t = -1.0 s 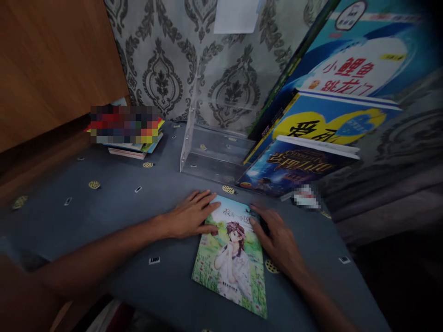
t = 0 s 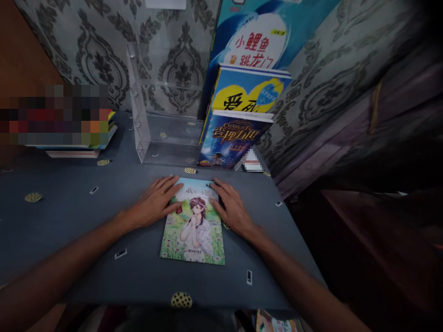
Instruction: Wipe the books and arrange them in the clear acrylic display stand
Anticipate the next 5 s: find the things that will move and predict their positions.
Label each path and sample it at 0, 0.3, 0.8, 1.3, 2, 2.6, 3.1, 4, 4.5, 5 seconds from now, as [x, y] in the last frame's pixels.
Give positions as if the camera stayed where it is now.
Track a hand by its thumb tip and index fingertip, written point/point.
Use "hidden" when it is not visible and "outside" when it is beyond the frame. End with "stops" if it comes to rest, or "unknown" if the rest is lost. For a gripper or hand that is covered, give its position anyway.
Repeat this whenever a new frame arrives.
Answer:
paperback book with a girl on a green and blue cover: [195, 219] [195, 219] [195, 219] [195, 219] [196, 218] [189, 205] [186, 206] [188, 214] stops
left hand: [182, 205]/[183, 186] [182, 205]/[183, 186] [182, 205]/[183, 186] [182, 203]/[181, 186] [198, 229]/[203, 210] [189, 241]/[186, 239] [186, 212]/[180, 201] [182, 197]/[165, 192] [178, 188]/[168, 193] [181, 192]/[165, 196]
right hand: [210, 199]/[207, 184] [208, 231]/[210, 196] [207, 271]/[207, 217] [210, 249]/[209, 208] [214, 193]/[208, 181] [226, 218]/[224, 212] [189, 196]/[182, 183] [200, 194]/[197, 181] [181, 213]/[180, 193] [150, 266]/[139, 246]

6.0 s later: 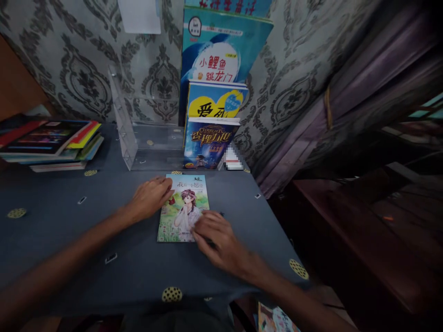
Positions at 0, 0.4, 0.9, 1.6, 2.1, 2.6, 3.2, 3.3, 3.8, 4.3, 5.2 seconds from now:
paperback book with a girl on a green and blue cover: [185, 207] [186, 208] [186, 208] [187, 208] [186, 207] [186, 207] [184, 206] [184, 206] [186, 204] [188, 203] [173, 184]
left hand: [173, 191]/[169, 193] [175, 187]/[178, 180] [175, 187]/[179, 180] [175, 187]/[177, 181] [174, 187]/[178, 181] [174, 187]/[178, 180] [175, 218]/[173, 195] [175, 217]/[173, 195] [172, 192]/[173, 182] [178, 193]/[181, 188] [144, 173]/[156, 172]
right hand: [193, 233]/[189, 236] [188, 192]/[188, 179] [189, 225]/[192, 194] [190, 241]/[191, 208] [172, 242]/[172, 213] [192, 226]/[193, 200] [193, 236]/[198, 200] [193, 236]/[198, 201] [194, 236]/[200, 202] [195, 235]/[202, 199] [196, 199]/[192, 188]

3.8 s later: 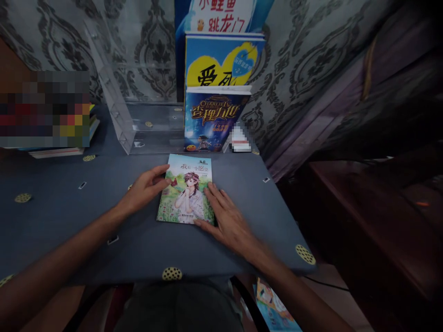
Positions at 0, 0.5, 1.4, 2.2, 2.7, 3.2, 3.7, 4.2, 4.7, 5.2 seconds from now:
paperback book with a girl on a green and blue cover: [187, 189] [188, 188] [169, 168] [193, 170] [194, 177] [191, 173] [187, 160] [187, 159] [193, 153] [191, 158]
left hand: [171, 176]/[173, 167] [177, 178]/[181, 172] [136, 156]/[152, 155] [168, 190]/[180, 178] [178, 186]/[179, 172] unknown
right hand: [195, 220]/[202, 187] [196, 219]/[204, 184] [195, 183]/[191, 172] unknown

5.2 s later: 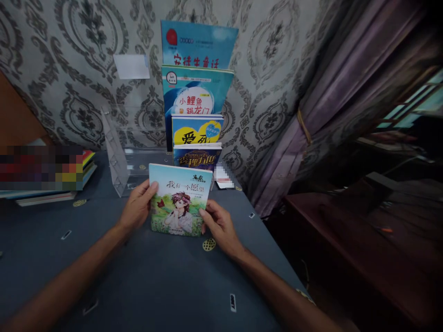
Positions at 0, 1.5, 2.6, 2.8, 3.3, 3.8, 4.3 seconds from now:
paperback book with a girl on a green and blue cover: [179, 201] [140, 246] [142, 245] [142, 245] [157, 232] stops
left hand: [160, 181]/[166, 181] [173, 263]/[173, 240] [170, 263]/[174, 249] [140, 284]/[154, 247] [138, 292]/[152, 251] [146, 281]/[157, 250] [145, 271]/[143, 273]
right hand: [199, 209]/[191, 205] [184, 223]/[178, 215] [183, 230]/[174, 223] [176, 259]/[167, 247] [193, 224]/[186, 222] [192, 225]/[186, 221] [170, 258]/[165, 254]

